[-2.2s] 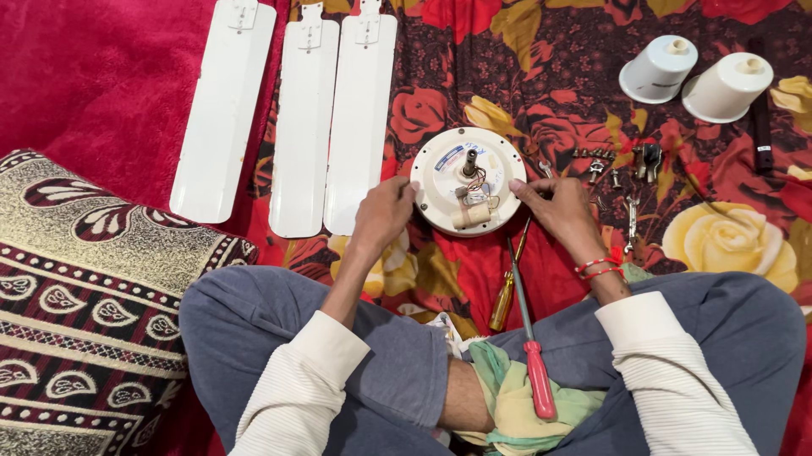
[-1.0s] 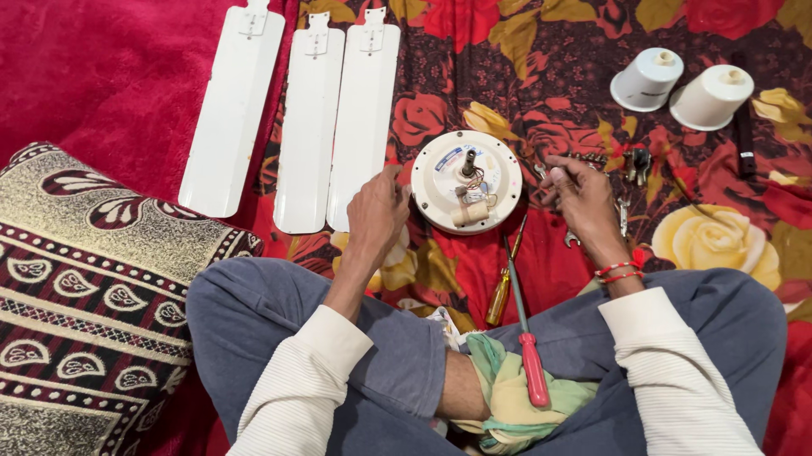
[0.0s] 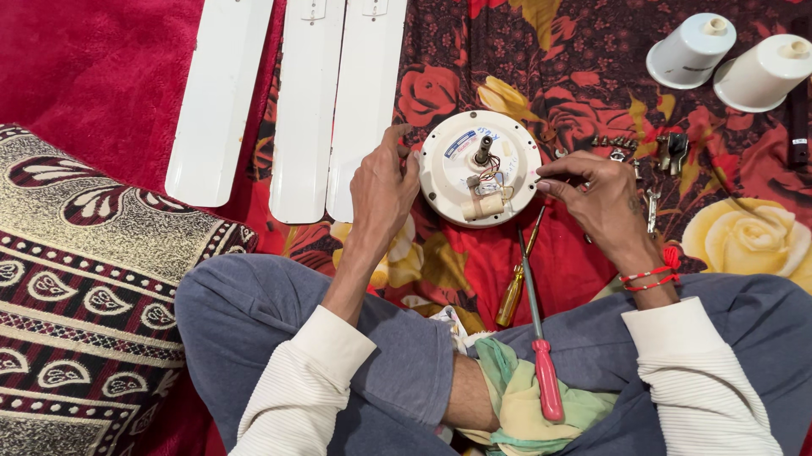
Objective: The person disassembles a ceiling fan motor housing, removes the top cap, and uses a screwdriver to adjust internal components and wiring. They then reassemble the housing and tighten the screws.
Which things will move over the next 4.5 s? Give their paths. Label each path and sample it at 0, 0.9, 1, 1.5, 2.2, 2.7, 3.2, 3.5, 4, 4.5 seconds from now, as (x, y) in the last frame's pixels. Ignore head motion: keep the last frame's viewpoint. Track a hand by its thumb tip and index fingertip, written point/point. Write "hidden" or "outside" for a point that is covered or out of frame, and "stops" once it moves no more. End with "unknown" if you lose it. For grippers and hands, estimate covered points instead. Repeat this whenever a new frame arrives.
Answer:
right hand: (542, 184)/(541, 169) (529, 191)/(533, 179) (530, 190)/(533, 179) (538, 189)/(536, 178) (532, 190)/(539, 183) (531, 186)/(544, 180) (528, 184)/(542, 179) (527, 181)/(543, 185) (529, 185)/(545, 186) (529, 186)/(541, 180)

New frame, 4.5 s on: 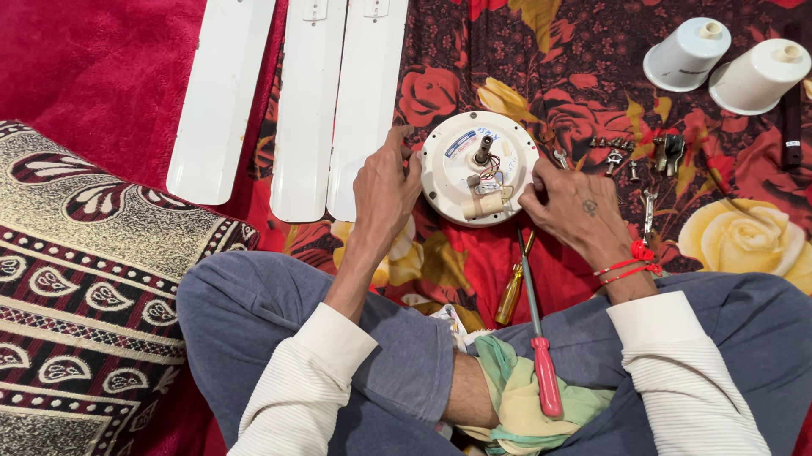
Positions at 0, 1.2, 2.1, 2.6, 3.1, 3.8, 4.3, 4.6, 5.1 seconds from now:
left hand: (415, 155)/(407, 133) (415, 153)/(407, 130) (415, 154)/(407, 131) (414, 154)/(406, 131) (415, 155)/(407, 132) (416, 154)/(407, 132) (417, 156)/(408, 131) (417, 156)/(408, 132) (420, 165)/(409, 154)
right hand: (526, 185)/(538, 180) (526, 187)/(540, 179) (526, 182)/(539, 185) (527, 182)/(538, 184) (527, 186)/(539, 181) (527, 184)/(542, 188) (527, 185)/(538, 184) (527, 182)/(539, 185) (526, 209)/(542, 195)

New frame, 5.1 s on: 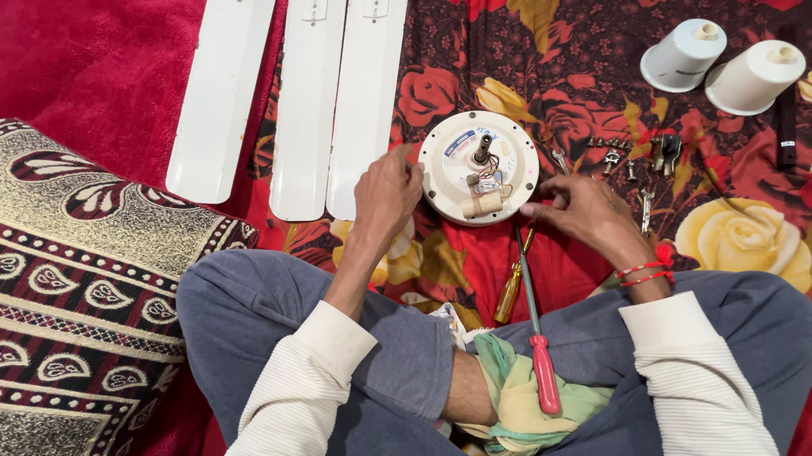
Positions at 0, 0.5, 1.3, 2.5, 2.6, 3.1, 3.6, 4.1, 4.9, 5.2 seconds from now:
red-handled screwdriver: (538, 341) (538, 341) (538, 341) (675, 83) (668, 97) (633, 124) (624, 113) (606, 111) (598, 112) (596, 111)
left hand: (419, 166)/(408, 154) (426, 179)/(412, 182) (402, 177)/(397, 161) (472, 205)/(475, 187) (466, 198)/(468, 180) (451, 181)/(452, 162) stops
right hand: (525, 209)/(541, 195) (527, 198)/(532, 187) (551, 292)/(518, 261) (628, 102)/(719, 37) (621, 115)/(715, 59) (598, 136)/(696, 96) (609, 122)/(724, 92) (586, 115)/(698, 75) (574, 121)/(690, 68) (570, 121)/(687, 65)

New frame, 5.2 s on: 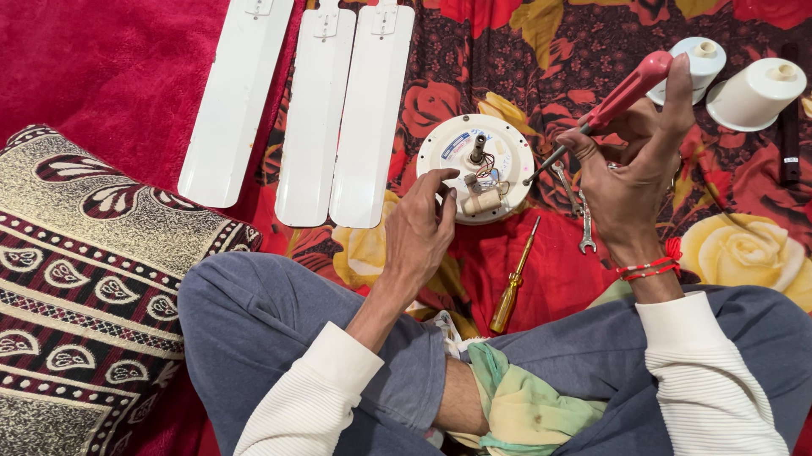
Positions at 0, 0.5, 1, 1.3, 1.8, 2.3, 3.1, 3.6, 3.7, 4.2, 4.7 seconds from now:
red-handled screwdriver: (591, 122) (587, 121) (581, 118) (576, 116) (578, 94) (609, 111) (598, 111) (599, 114) (599, 115) (603, 117) (597, 118)
left hand: (451, 193)/(450, 172) (451, 192)/(450, 171) (452, 187)/(450, 170) (490, 175)/(487, 150) (558, 129)/(572, 110) (585, 137)/(577, 110) (561, 137)/(575, 118) (567, 130)/(574, 119) (557, 130)/(579, 114) (578, 130)/(581, 109) (555, 135)/(576, 113)
right hand: (569, 133)/(678, 75) (559, 137)/(671, 74) (556, 132)/(657, 68) (552, 125)/(633, 63) (577, 92)/(643, 30) (626, 61)/(627, 42) (613, 77)/(634, 49) (629, 71)/(646, 42) (644, 70)/(644, 40) (626, 74)/(644, 49) (611, 71)/(637, 50)

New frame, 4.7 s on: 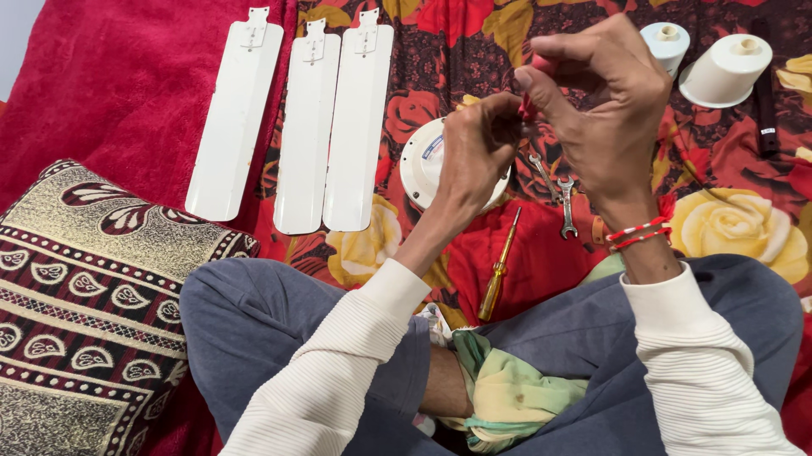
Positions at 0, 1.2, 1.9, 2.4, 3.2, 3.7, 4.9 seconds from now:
red-handled screwdriver: (528, 109) (533, 103) (537, 101) (542, 100) (539, 104) (538, 102) (534, 98)
left hand: (512, 133)/(528, 110) (521, 138)/(542, 115) (537, 111)/(539, 86) (529, 111)/(544, 87) (523, 121)/(544, 87) (541, 113)/(534, 96) (538, 110)/(540, 96)
right hand: (521, 64)/(539, 43) (532, 56)/(552, 39) (549, 62)/(553, 54) (551, 77)/(553, 28) (524, 80)/(549, 46) (548, 66)/(545, 32) (530, 68)/(548, 36)

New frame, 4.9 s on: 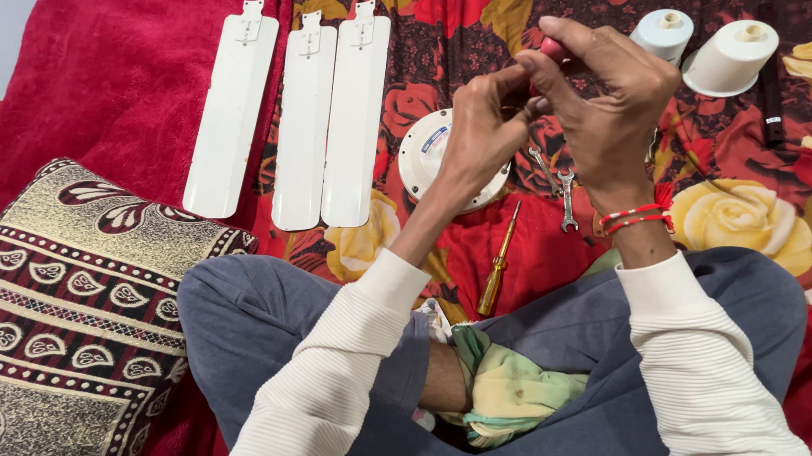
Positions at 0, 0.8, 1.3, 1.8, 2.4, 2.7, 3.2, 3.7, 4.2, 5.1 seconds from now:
red-handled screwdriver: (534, 89) (537, 89) (543, 91) (540, 93) (533, 93) (533, 93) (542, 94) (549, 95) stops
left hand: (538, 101)/(541, 87) (546, 94)/(538, 76) (531, 100)/(546, 63) (527, 100)/(540, 65) (529, 102)/(531, 66) (529, 103)/(530, 67) (559, 102)/(541, 71) (546, 103)/(550, 69) (546, 105)/(559, 73) (559, 106)/(553, 79)
right hand: (529, 58)/(547, 24) (539, 59)/(554, 34) (539, 54)/(570, 58) (556, 54)/(559, 43) (555, 55)/(555, 45) (552, 56)/(554, 44) (573, 51)/(563, 39) (572, 60)/(557, 50) (563, 56)/(574, 36) (567, 61)/(575, 37)

